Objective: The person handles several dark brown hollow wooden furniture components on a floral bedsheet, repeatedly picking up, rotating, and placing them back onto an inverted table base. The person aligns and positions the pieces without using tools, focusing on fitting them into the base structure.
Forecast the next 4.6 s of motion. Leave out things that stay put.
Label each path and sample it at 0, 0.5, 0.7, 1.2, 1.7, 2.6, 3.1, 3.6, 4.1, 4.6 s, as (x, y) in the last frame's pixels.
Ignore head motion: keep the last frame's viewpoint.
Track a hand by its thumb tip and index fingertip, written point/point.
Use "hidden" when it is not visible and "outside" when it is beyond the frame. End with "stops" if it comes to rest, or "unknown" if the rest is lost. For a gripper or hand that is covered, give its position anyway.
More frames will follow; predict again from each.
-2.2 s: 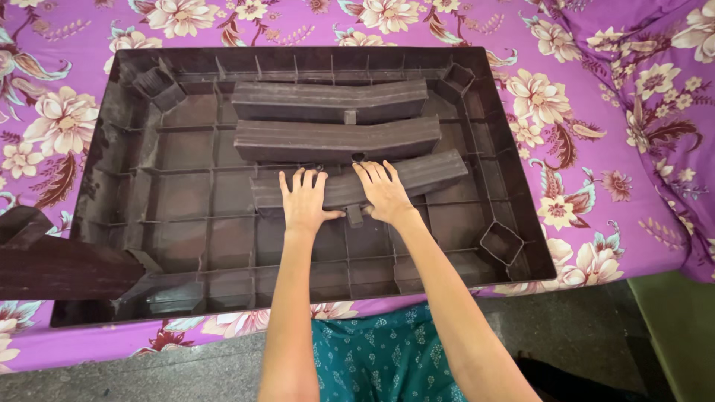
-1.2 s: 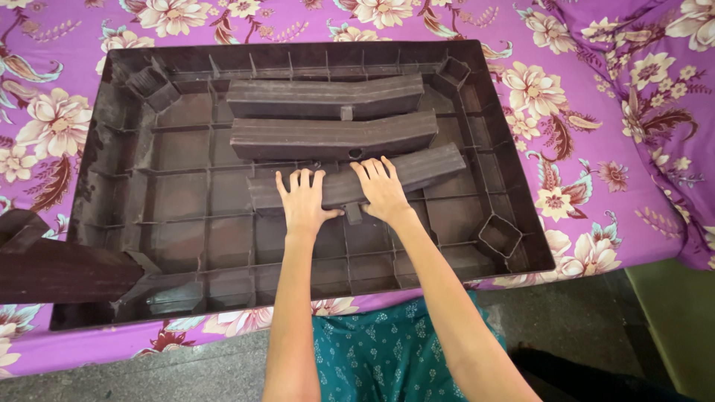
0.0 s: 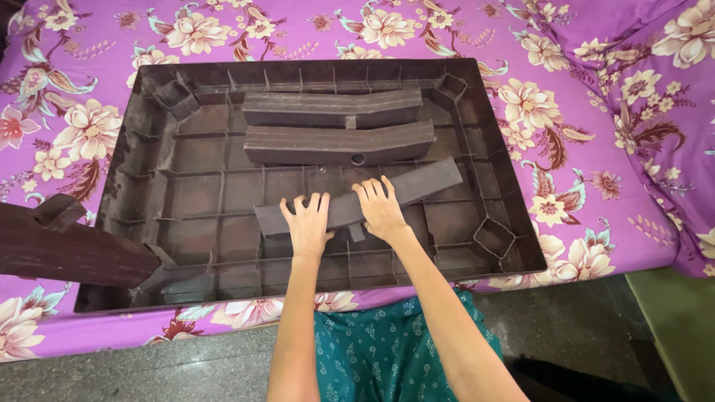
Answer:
dark brown hollow table leg: (355, 205) (354, 209) (353, 209) (350, 201) (354, 190) (340, 163) (308, 163) (305, 181) (358, 186) (314, 182)
left hand: (331, 235)/(325, 195) (333, 239)/(323, 198) (334, 238)/(316, 201) (302, 189)/(242, 174) (300, 188)/(275, 171) (346, 170)/(300, 131) (339, 184)/(288, 136) (339, 201)/(298, 168) (396, 213)/(338, 146) (349, 196)/(278, 165)
right hand: (368, 224)/(356, 185) (368, 226)/(356, 189) (367, 229)/(355, 189) (362, 222)/(360, 181) (367, 214)/(375, 171) (364, 203)/(379, 157) (328, 208)/(339, 157) (331, 214)/(333, 164) (374, 173)/(351, 165) (341, 210)/(349, 188)

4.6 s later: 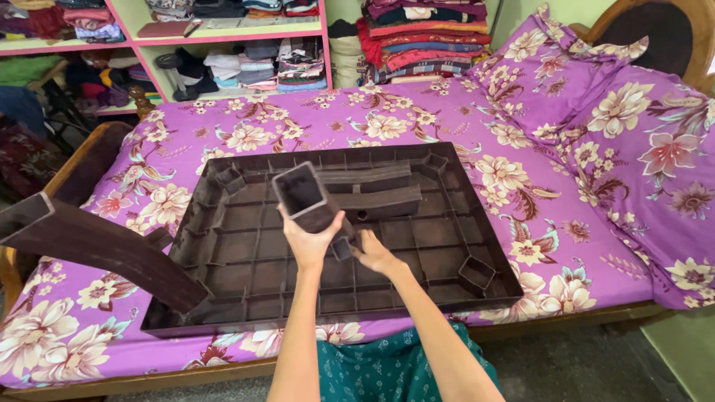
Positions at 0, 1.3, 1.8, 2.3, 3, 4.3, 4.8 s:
dark brown hollow table leg: (324, 217) (323, 217) (337, 217) (316, 220) (308, 220) (284, 203) (296, 213)
left hand: (343, 212)/(297, 193) (260, 224)/(266, 222) (281, 237)/(278, 252) (278, 245)/(277, 250) (290, 249)/(295, 250) (306, 229)/(261, 211) (314, 237)/(281, 215)
right hand: (348, 248)/(355, 231) (387, 212)/(386, 226) (369, 199)/(406, 183) (306, 233)/(341, 193) (288, 233)/(321, 189) (270, 220)/(299, 173) (285, 234)/(313, 190)

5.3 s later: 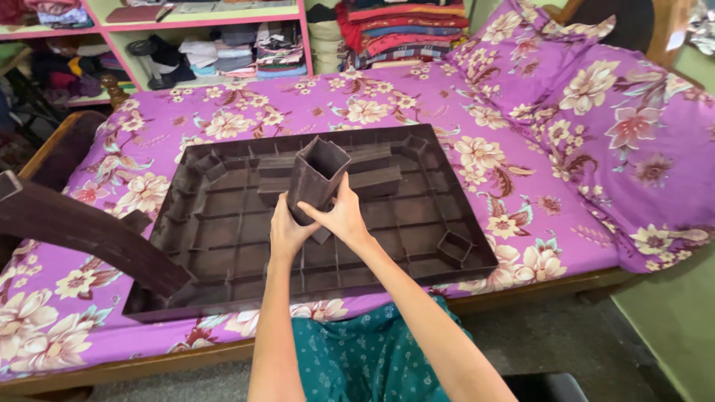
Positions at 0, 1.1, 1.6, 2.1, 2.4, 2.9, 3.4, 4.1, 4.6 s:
dark brown hollow table leg: (313, 190) (338, 210) (349, 208) (350, 208) (362, 193) (386, 180) (407, 164) (450, 164) (480, 166)
left hand: (325, 218)/(294, 190) (368, 222)/(367, 175) (378, 225)/(379, 180) (378, 227)/(382, 186) (380, 219)/(374, 174) (386, 203)/(338, 173) (414, 217)/(377, 180) (473, 214)/(450, 196) (489, 214)/(473, 182)
right hand: (301, 205)/(329, 166) (381, 189)/(438, 172) (393, 222)/(385, 185) (396, 213)/(394, 183) (402, 222)/(409, 185) (422, 228)/(442, 193) (429, 224)/(454, 190) (451, 226)/(477, 200) (460, 227)/(486, 204)

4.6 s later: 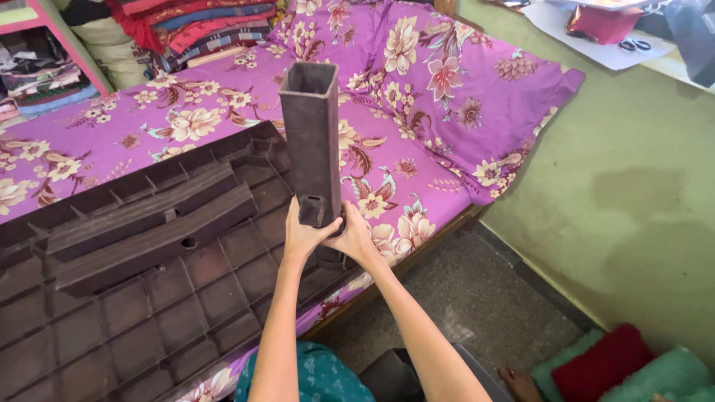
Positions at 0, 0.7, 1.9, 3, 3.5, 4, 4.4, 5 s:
dark brown hollow table leg: (316, 170) (308, 188) (302, 174) (309, 171) (305, 171) (299, 170) (274, 180) (270, 181)
left hand: (340, 219)/(313, 191) (337, 230)/(315, 210) (338, 221)/(314, 199) (344, 214)/(301, 195) (340, 210)/(306, 178) (337, 209)/(302, 174) (321, 205)/(285, 184) (314, 202)/(267, 183)
right hand: (321, 238)/(338, 205) (322, 245)/(341, 199) (320, 242)/(326, 201) (325, 229)/(326, 198) (330, 229)/(333, 207) (325, 228)/(331, 205) (313, 217)/(325, 190) (297, 226)/(322, 183)

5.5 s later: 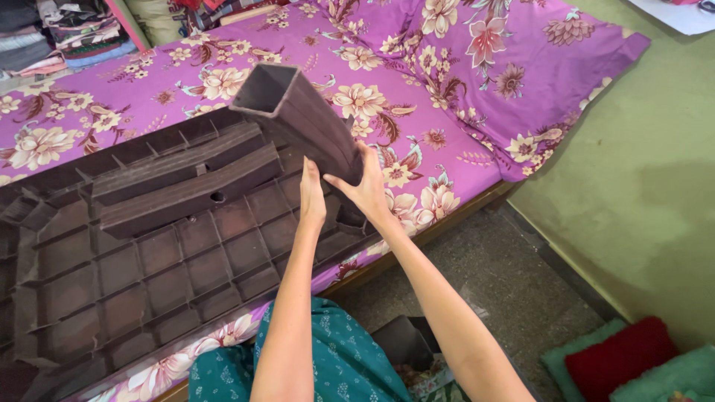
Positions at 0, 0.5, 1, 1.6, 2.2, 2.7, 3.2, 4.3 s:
dark brown hollow table leg: (322, 140) (320, 142) (323, 139) (354, 145) (367, 154) stops
left hand: (311, 162)/(305, 154) (308, 161)/(302, 150) (329, 164)/(300, 146) (337, 166)/(314, 146) (342, 173)/(344, 166) (335, 174)/(344, 168) (332, 175)/(342, 180) (334, 175)/(343, 178)
right hand: (327, 178)/(357, 143) (337, 175)/(350, 141) (324, 185)/(350, 146) (339, 189)/(355, 147) (351, 199)/(362, 165) (342, 192)/(359, 156) (340, 193)/(360, 158) (343, 194)/(362, 163)

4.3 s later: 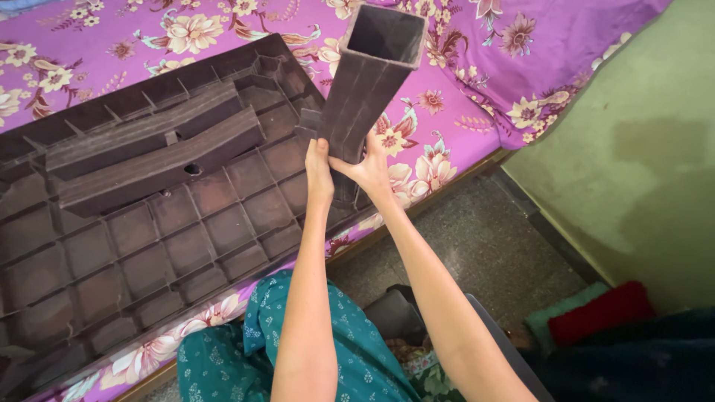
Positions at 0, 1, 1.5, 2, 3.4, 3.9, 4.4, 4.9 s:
dark brown hollow table leg: (352, 115) (346, 112) (341, 106) (347, 108) (338, 109) (341, 106) (345, 111) (352, 112)
left hand: (321, 138)/(331, 140) (316, 135)/(329, 135) (313, 134)/(325, 134) (316, 134)/(328, 130) (325, 1)/outside (327, 5)/outside (330, 15)/(355, 1) (339, 33)/(357, 16)
right hand: (331, 159)/(352, 124) (327, 156)/(350, 117) (322, 153)/(346, 110) (326, 151)/(348, 115) (398, 3)/(373, 7) outside/(367, 5) (402, 7)/(375, 15) (411, 25)/(385, 30)

